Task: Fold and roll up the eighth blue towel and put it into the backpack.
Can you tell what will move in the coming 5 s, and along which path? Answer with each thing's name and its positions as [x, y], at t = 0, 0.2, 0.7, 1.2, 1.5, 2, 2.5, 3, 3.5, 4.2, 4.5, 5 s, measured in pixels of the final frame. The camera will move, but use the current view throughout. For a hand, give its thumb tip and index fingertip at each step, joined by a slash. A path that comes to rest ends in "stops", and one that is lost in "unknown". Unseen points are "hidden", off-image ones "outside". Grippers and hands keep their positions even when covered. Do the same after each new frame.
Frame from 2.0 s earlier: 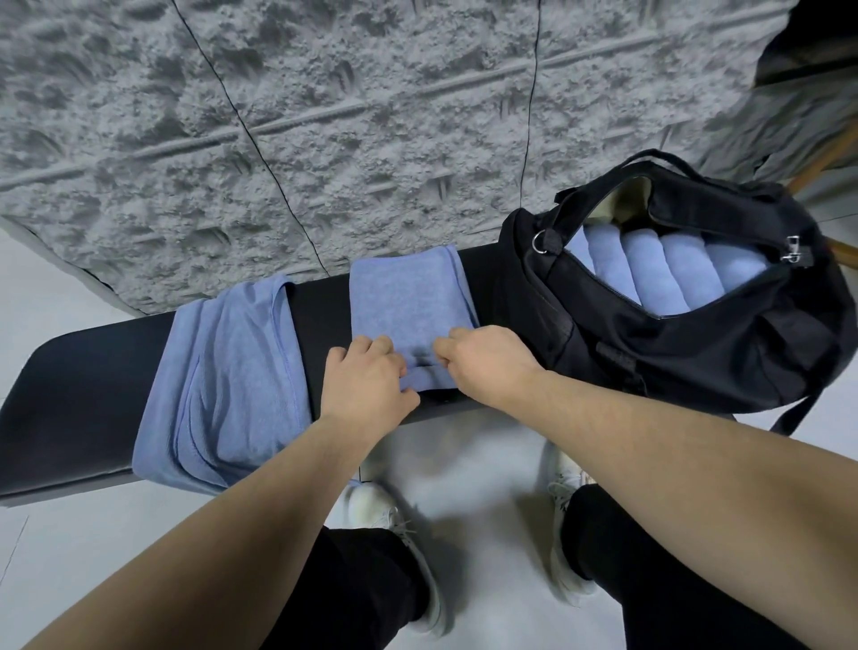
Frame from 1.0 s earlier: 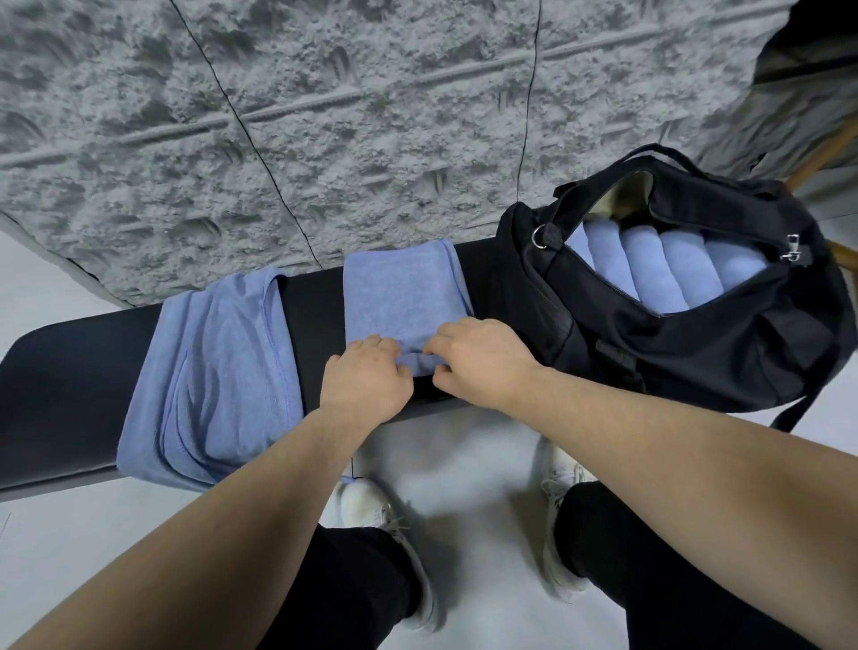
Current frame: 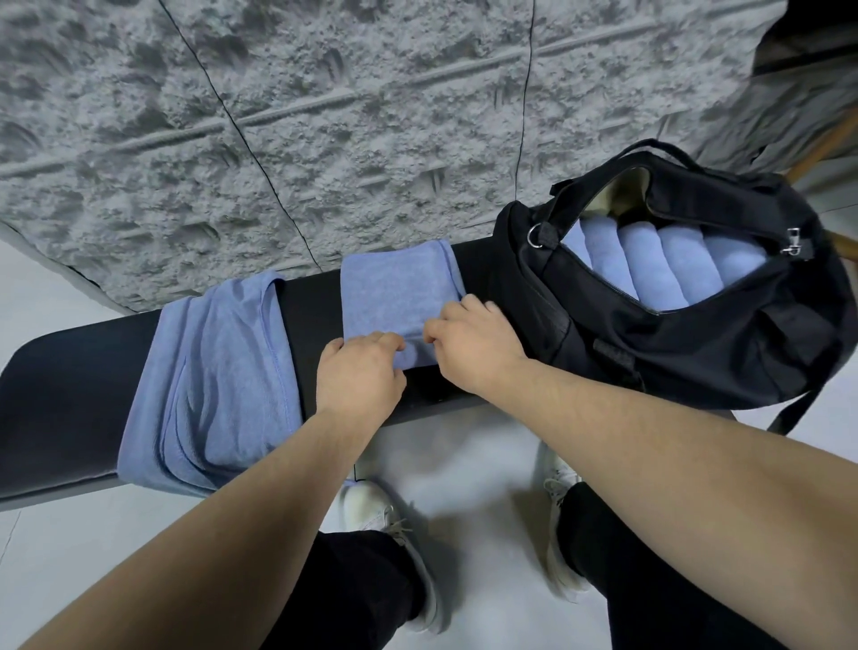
blue towel: [402, 307] [401, 305] [409, 316] [411, 317] [410, 315] [408, 313] [408, 311] [408, 312] [417, 327] stops
left hand: [389, 362]/[397, 337] [393, 359]/[397, 339] [404, 370]/[403, 350] [411, 367]/[405, 362] [411, 355]/[407, 354] [398, 354]/[404, 341] [396, 343]/[397, 339] [403, 362]/[402, 334] [406, 363]/[407, 362] [401, 356]/[401, 344] [399, 355]/[404, 334] [405, 371]/[412, 342]
right hand: [438, 335]/[426, 332] [439, 361]/[443, 351] [439, 361]/[433, 352] [437, 363]/[436, 352] [433, 357]/[439, 345] [440, 337]/[434, 335] [448, 372]/[448, 357] [443, 343]/[431, 328] [429, 358]/[441, 351] [433, 358]/[420, 340] stops

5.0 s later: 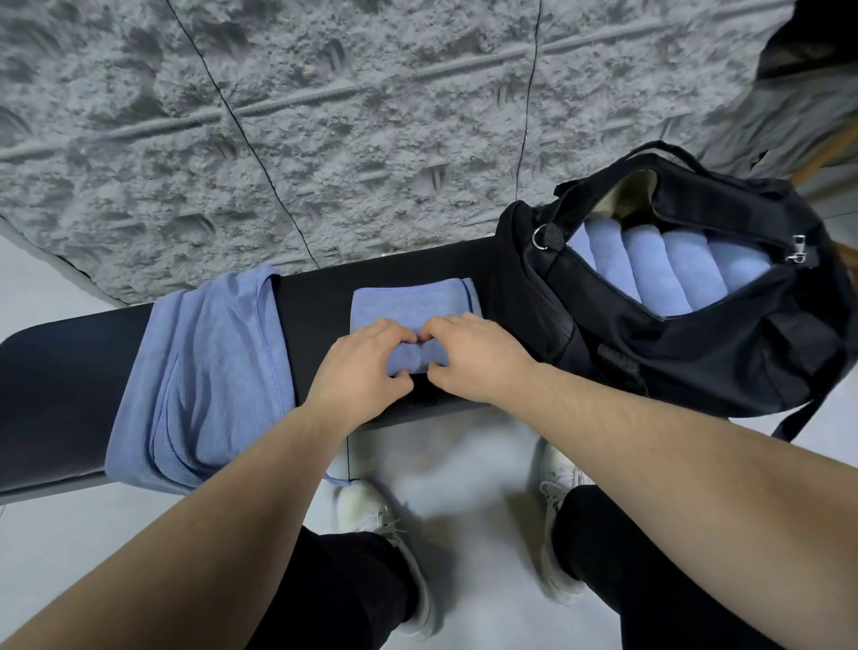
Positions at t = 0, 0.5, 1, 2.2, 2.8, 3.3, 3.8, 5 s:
blue towel: [416, 326] [413, 329] [419, 337] [416, 349] [412, 357] [411, 359] [408, 362] [414, 348]
left hand: [403, 372]/[411, 343] [414, 366]/[415, 353] [413, 369]/[415, 355] [399, 359]/[408, 352] [402, 368]/[405, 352] [405, 368]/[399, 363] [409, 374]/[411, 354] [387, 333]/[399, 328]
right hand: [431, 361]/[422, 335] [435, 366]/[428, 350] [426, 365]/[432, 345] [434, 365]/[414, 343] [421, 369]/[423, 359] [420, 368]/[417, 349] [412, 372]/[413, 350] [422, 362]/[425, 341]

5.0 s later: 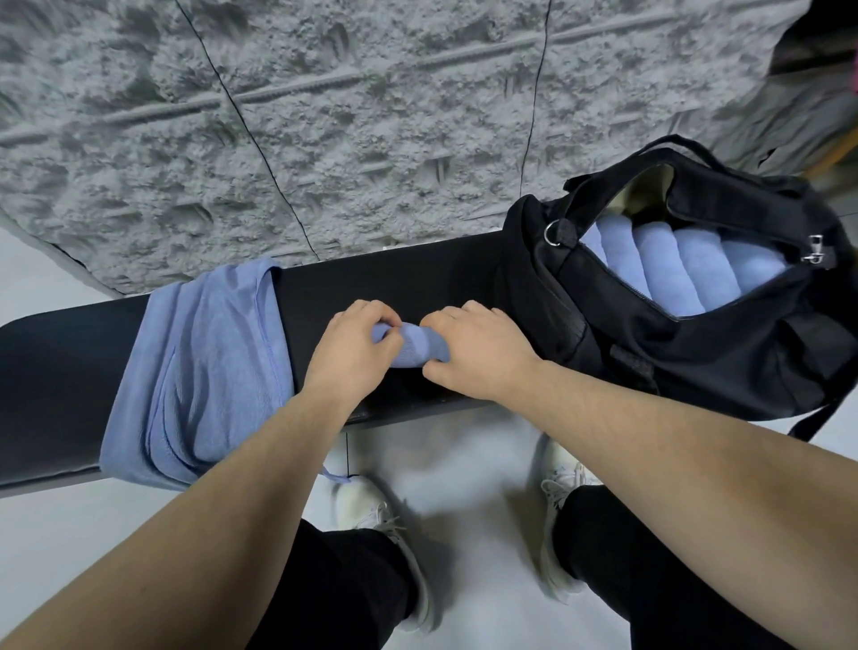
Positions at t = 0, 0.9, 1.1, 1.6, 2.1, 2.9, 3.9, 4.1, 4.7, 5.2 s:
blue towel: [418, 346] [427, 347] [426, 344] [427, 336] [417, 315] [527, 301] [688, 278] [668, 260] [619, 238] [640, 245]
left hand: [391, 329]/[404, 325] [415, 351]/[420, 312] [418, 348]/[415, 306] [404, 329]/[418, 296] [428, 288]/[399, 266] [536, 246]/[529, 233] [675, 335]/[651, 348] [693, 351]/[688, 350] [658, 345]/[673, 309] [664, 340]/[659, 307]
right hand: [426, 360]/[430, 339] [434, 375]/[429, 327] [429, 365]/[429, 326] [431, 361]/[443, 317] [414, 350]/[433, 296] [538, 241]/[554, 206] [683, 237]/[688, 266] [669, 226]/[665, 248] [642, 258]/[644, 246] [667, 235]/[666, 222]

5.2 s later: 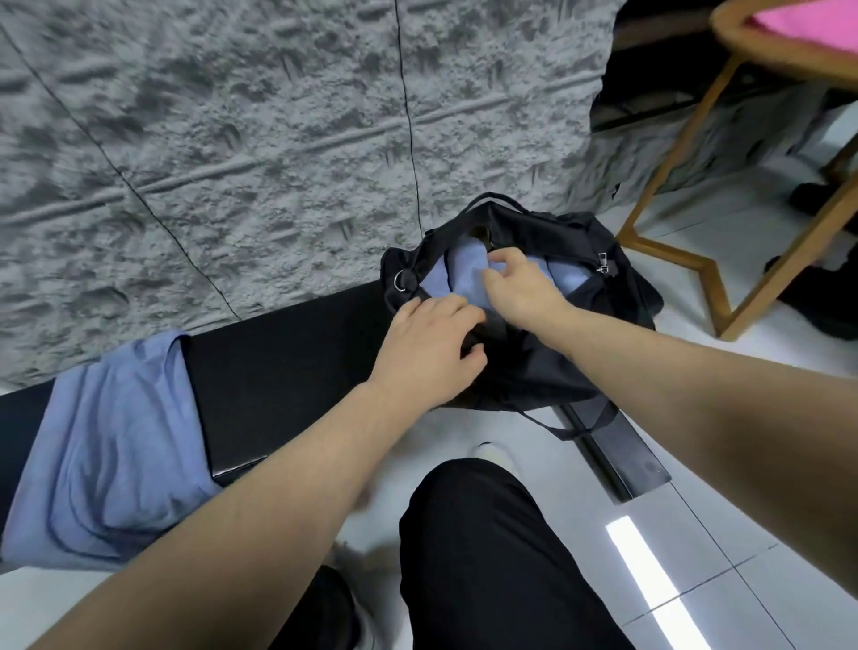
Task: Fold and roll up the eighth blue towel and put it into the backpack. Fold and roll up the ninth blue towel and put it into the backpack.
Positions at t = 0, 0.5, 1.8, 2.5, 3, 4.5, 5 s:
blue towel: [131, 449] [131, 449] [137, 445] [213, 417] [276, 395] [302, 381] [267, 397]
left hand: [482, 344]/[480, 319] [397, 353]/[401, 322] [93, 426]/[92, 422] [195, 389]/[213, 386] [215, 422]/[219, 396] [166, 391]/[171, 371] [240, 333]/[249, 349]
right hand: [483, 264]/[488, 254] [374, 294]/[360, 309] [207, 408]/[198, 423] [208, 393]/[224, 399] [298, 337]/[300, 349] [301, 331]/[307, 335] [264, 354]/[259, 336]

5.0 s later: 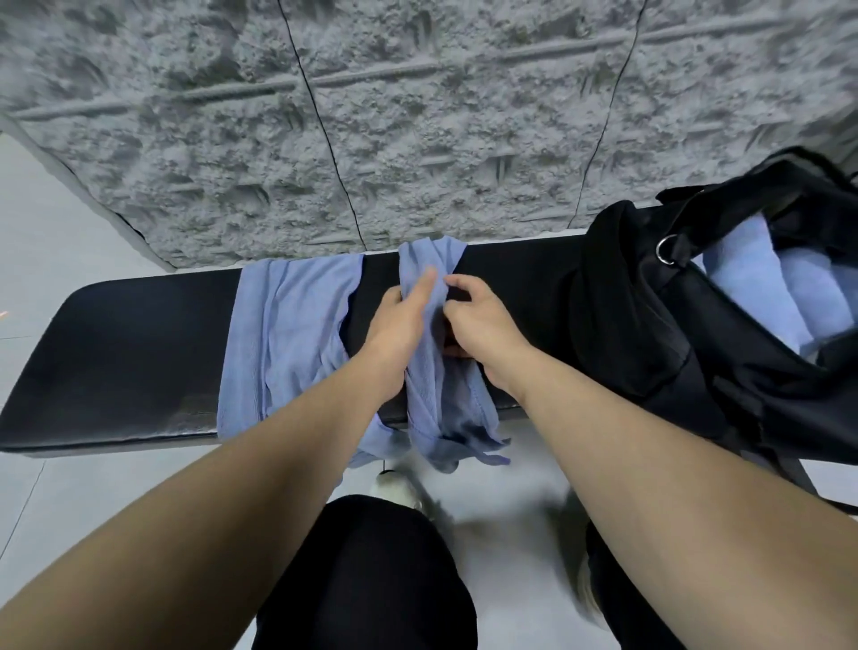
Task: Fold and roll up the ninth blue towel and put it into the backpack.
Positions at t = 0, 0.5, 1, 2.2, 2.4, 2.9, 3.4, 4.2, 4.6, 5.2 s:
blue towel: [436, 348] [460, 342] [475, 337] [469, 342] [462, 343] [465, 344] [473, 358] [476, 345] [483, 339] [494, 342]
left hand: [433, 272]/[425, 290] [456, 288]/[459, 301] [414, 284]/[442, 298] [403, 277]/[393, 241] [398, 295]/[362, 275] [410, 328]/[403, 327] [416, 329]/[397, 337] [412, 346]/[430, 302] [477, 443]/[468, 391] [452, 357]/[457, 357]
right hand: [449, 302]/[441, 278] [475, 299]/[464, 302] [526, 294]/[530, 283] [506, 279]/[520, 277] [497, 311]/[496, 313] [516, 304]/[523, 314] [546, 353]/[534, 357] [548, 365]/[532, 330] [521, 428]/[514, 386] [548, 376]/[532, 362]

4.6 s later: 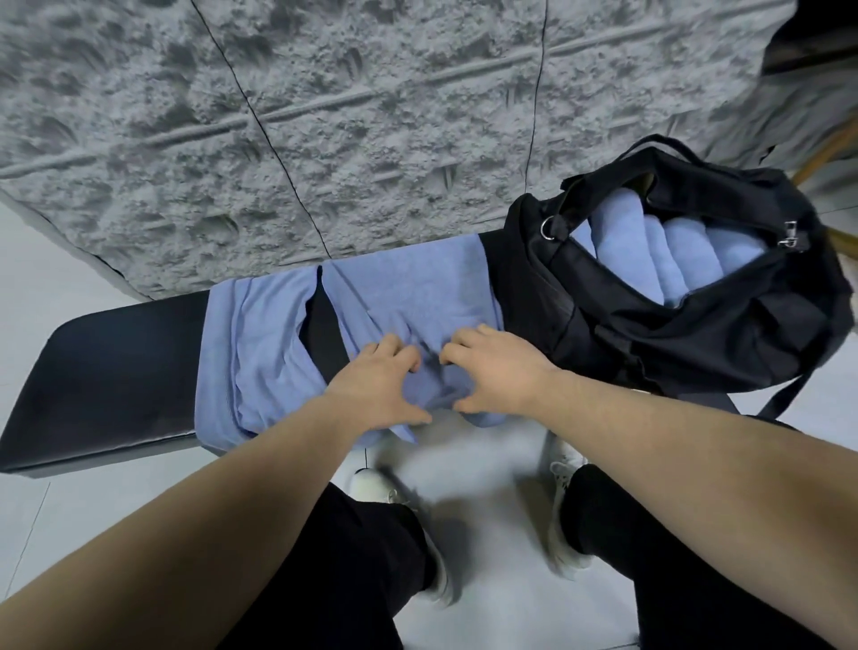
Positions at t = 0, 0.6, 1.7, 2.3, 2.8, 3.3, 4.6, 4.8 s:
blue towel: [418, 324] [424, 324] [429, 326] [434, 324] [450, 320] [437, 326] [422, 345] [421, 341]
left hand: [422, 414]/[412, 371] [391, 342]/[395, 341] [391, 353]/[418, 358] [388, 343]/[417, 352] [443, 368]/[444, 367] [399, 345]/[393, 370] [385, 379]/[393, 359] [372, 364]/[378, 348]
right hand: [458, 396]/[451, 362] [473, 348]/[456, 337] [456, 327]/[463, 348] [466, 321]/[476, 332] [439, 339]/[466, 341] [473, 374]/[481, 374] [450, 370]/[471, 353] [468, 324]/[482, 342]

